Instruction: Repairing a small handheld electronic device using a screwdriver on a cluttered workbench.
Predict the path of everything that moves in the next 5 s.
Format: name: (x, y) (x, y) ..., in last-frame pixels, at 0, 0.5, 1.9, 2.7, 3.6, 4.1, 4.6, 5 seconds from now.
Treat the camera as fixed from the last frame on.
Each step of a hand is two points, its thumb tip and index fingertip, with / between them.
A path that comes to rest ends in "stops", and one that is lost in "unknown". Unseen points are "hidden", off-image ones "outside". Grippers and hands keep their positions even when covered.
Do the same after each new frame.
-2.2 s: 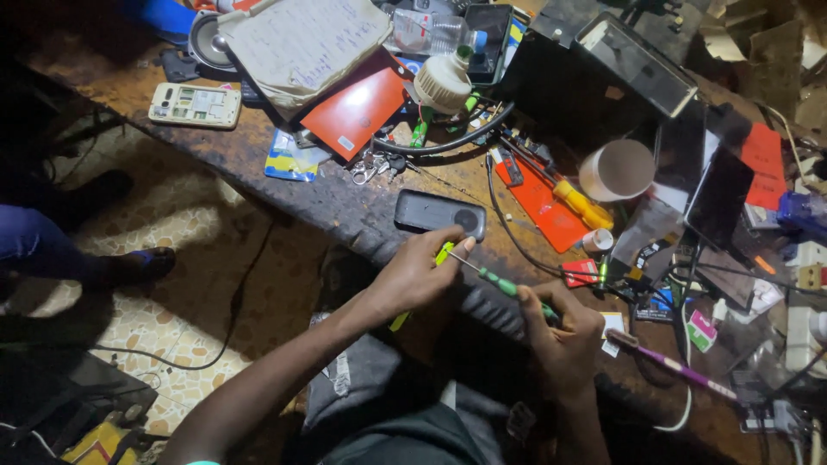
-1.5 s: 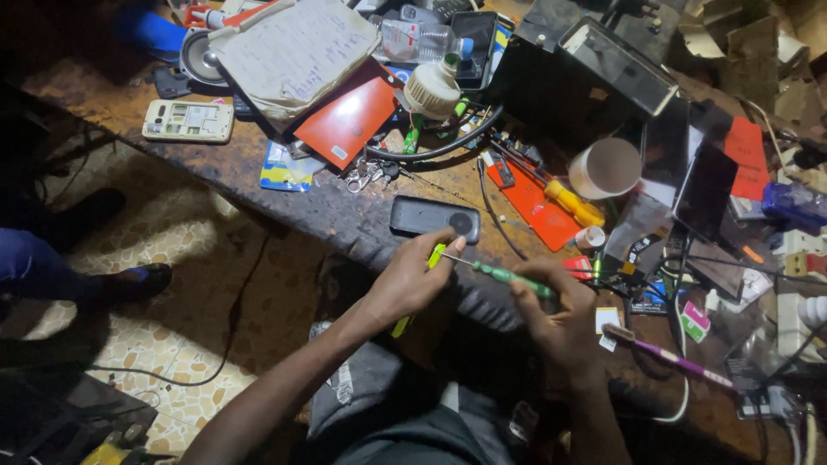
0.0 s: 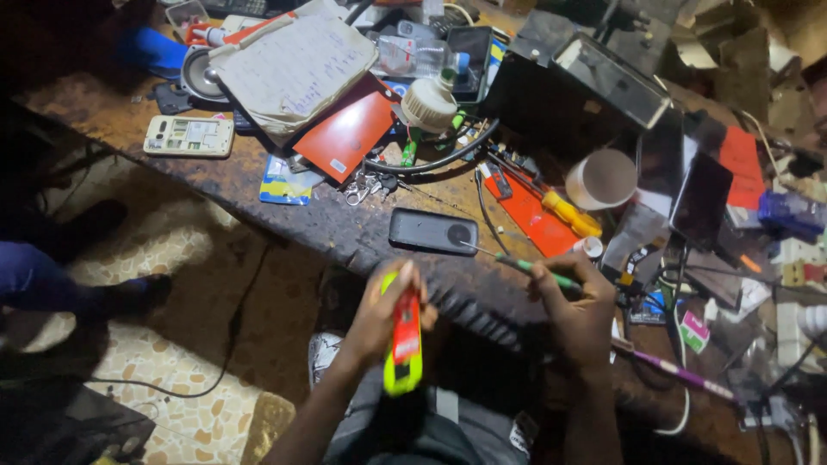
lime-green keypad phone with red label: (403, 333) (417, 439) (371, 257) (384, 265) (408, 270) (410, 269) (414, 272) (416, 272)
small green-handled screwdriver: (522, 265) (489, 244) (499, 243) (502, 259) (492, 286) (483, 294) (490, 301) (492, 303)
left hand: (413, 271)/(425, 288) (390, 396)/(444, 420) (343, 222)/(398, 228) (349, 230)/(411, 231) (376, 231)/(438, 232) (373, 235)/(435, 235) (378, 237)/(441, 236) (380, 236)/(442, 237)
right hand: (522, 268)/(527, 269) (487, 244)/(492, 241) (492, 240)/(500, 237) (504, 261)/(510, 257) (507, 289)/(509, 287) (496, 306)/(503, 299) (505, 313)/(511, 305) (508, 312)/(511, 309)

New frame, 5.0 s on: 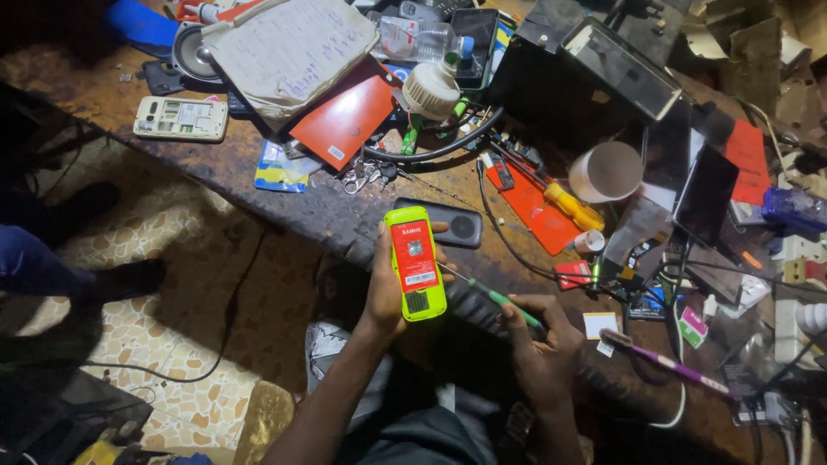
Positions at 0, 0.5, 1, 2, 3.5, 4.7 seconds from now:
lime-green keypad phone with red label: (416, 264) (419, 262) (427, 261) (423, 260) (367, 265) (407, 265)
small green-handled screwdriver: (492, 296) (494, 297) (499, 289) (493, 268) (487, 254) (478, 279)
left hand: (380, 226)/(443, 227) (382, 227)/(444, 226) (403, 236)/(452, 228) (420, 237)/(448, 226) (336, 241)/(386, 228) (372, 223)/(435, 232)
right hand: (508, 306)/(512, 302) (508, 309)/(511, 305) (503, 308)/(519, 291) (494, 277)/(514, 274) (489, 266)/(498, 256) (476, 290)/(485, 273)

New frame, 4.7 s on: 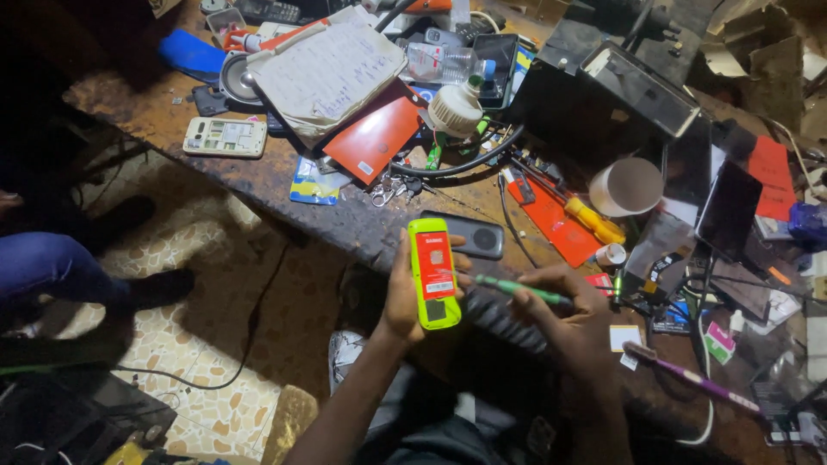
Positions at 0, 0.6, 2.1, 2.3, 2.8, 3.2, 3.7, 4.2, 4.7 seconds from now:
lime-green keypad phone with red label: (434, 273) (445, 279) (456, 277) (449, 268) (442, 269) (441, 269) (440, 266) (417, 272) (403, 266)
small green-handled screwdriver: (504, 285) (496, 295) (503, 300) (501, 294) (503, 295) (500, 298) (500, 290) (526, 277) (532, 214)
left hand: (402, 232)/(461, 241) (413, 236)/(475, 251) (420, 245)/(486, 257) (432, 240)/(474, 248) (440, 251)/(460, 255) (440, 247)/(461, 254) (438, 247)/(459, 254) (408, 244)/(439, 246) (374, 233)/(427, 238)
right hand: (503, 296)/(511, 280) (506, 306)/(511, 294) (516, 318)/(517, 309) (509, 315)/(513, 302) (508, 305)/(510, 300) (503, 303)/(506, 298) (500, 304)/(505, 294) (536, 284)/(537, 273) (538, 221)/(534, 204)

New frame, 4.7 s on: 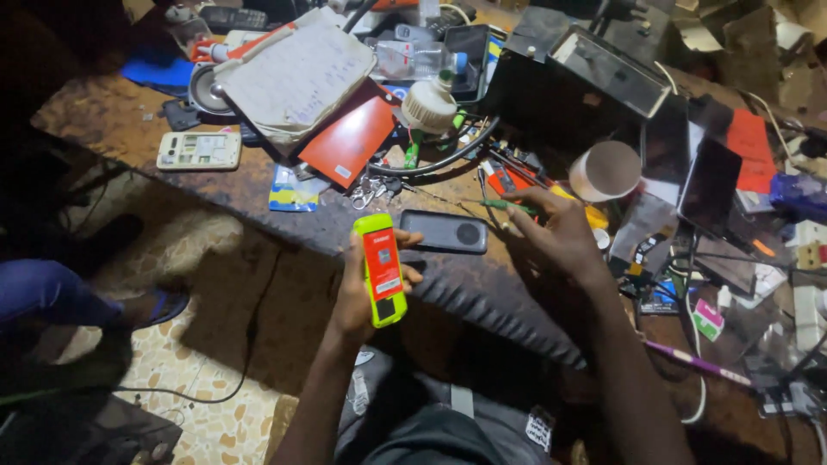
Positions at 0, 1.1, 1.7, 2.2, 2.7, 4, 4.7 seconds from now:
lime-green keypad phone with red label: (381, 269) (385, 286) (425, 230) (409, 210) (407, 210) (410, 227) (406, 228)
small green-handled screwdriver: (507, 205) (508, 210) (522, 202) (514, 224) (506, 256) (495, 255) (488, 255)
left hand: (348, 238)/(404, 238) (355, 253)/(408, 252) (393, 193)/(446, 195) (379, 192)/(431, 186) (368, 197)/(429, 181) (372, 231)/(430, 191) (378, 242)/(438, 222)
right hand: (512, 212)/(507, 196) (514, 219)/(509, 206) (533, 205)/(528, 193) (526, 230)/(518, 221) (515, 262)/(510, 251) (503, 265)/(500, 256) (491, 268)/(501, 261)

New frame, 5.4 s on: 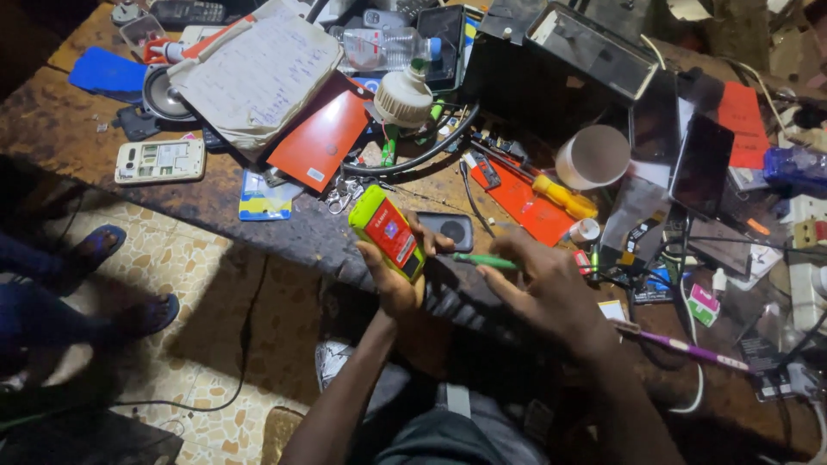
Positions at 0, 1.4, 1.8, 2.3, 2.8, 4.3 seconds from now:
lime-green keypad phone with red label: (388, 235) (387, 234) (373, 242) (379, 234) (393, 227) (411, 228)
small green-handled screwdriver: (476, 258) (478, 268) (511, 226) (499, 218) (497, 260) (486, 294)
left hand: (355, 255)/(423, 234) (355, 247)/(418, 228) (340, 253)/(394, 228) (341, 244)/(410, 228) (355, 225)/(419, 217) (382, 224)/(440, 225)
right hand: (482, 274)/(492, 267) (484, 276)/(488, 269) (512, 236)/(515, 224) (499, 230)/(503, 220) (501, 269)/(499, 260) (497, 308)/(498, 294)

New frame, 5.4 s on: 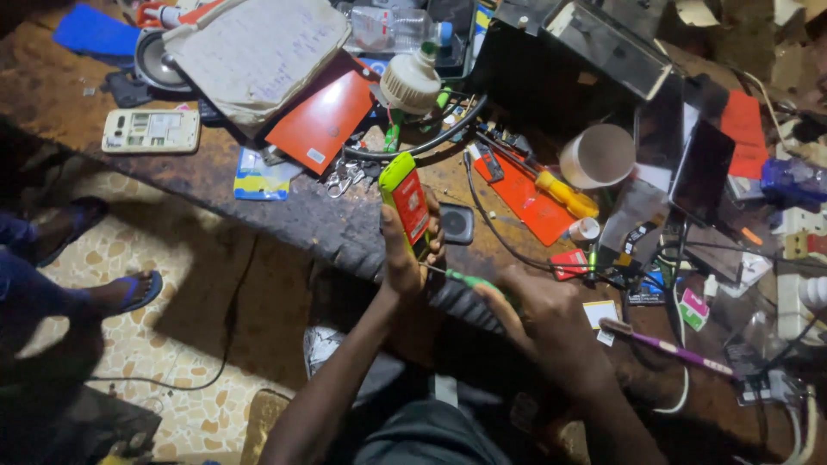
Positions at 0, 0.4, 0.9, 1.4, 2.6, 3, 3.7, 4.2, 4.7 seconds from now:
lime-green keypad phone with red label: (407, 207) (404, 211) (401, 216) (401, 215) (400, 211) (417, 219) (422, 209) (459, 205) (480, 190)
small green-handled screwdriver: (472, 282) (475, 280) (472, 284) (472, 278) (468, 269) (490, 273) hidden hidden hidden
left hand: (376, 208)/(435, 206) (373, 216)/(434, 208) (369, 221)/(430, 210) (369, 220)/(429, 210) (376, 222)/(430, 211) (397, 228)/(442, 214) (442, 244)/(418, 188) (422, 255)/(409, 163) (408, 243)/(395, 188)
right hand: (478, 292)/(483, 284) (477, 292)/(482, 284) (477, 294)/(483, 284) (477, 287)/(480, 278) (473, 285)/(478, 274) (513, 283)/(512, 274) (481, 216)/(471, 176) (468, 219)/(455, 203) (499, 204)/(477, 177)

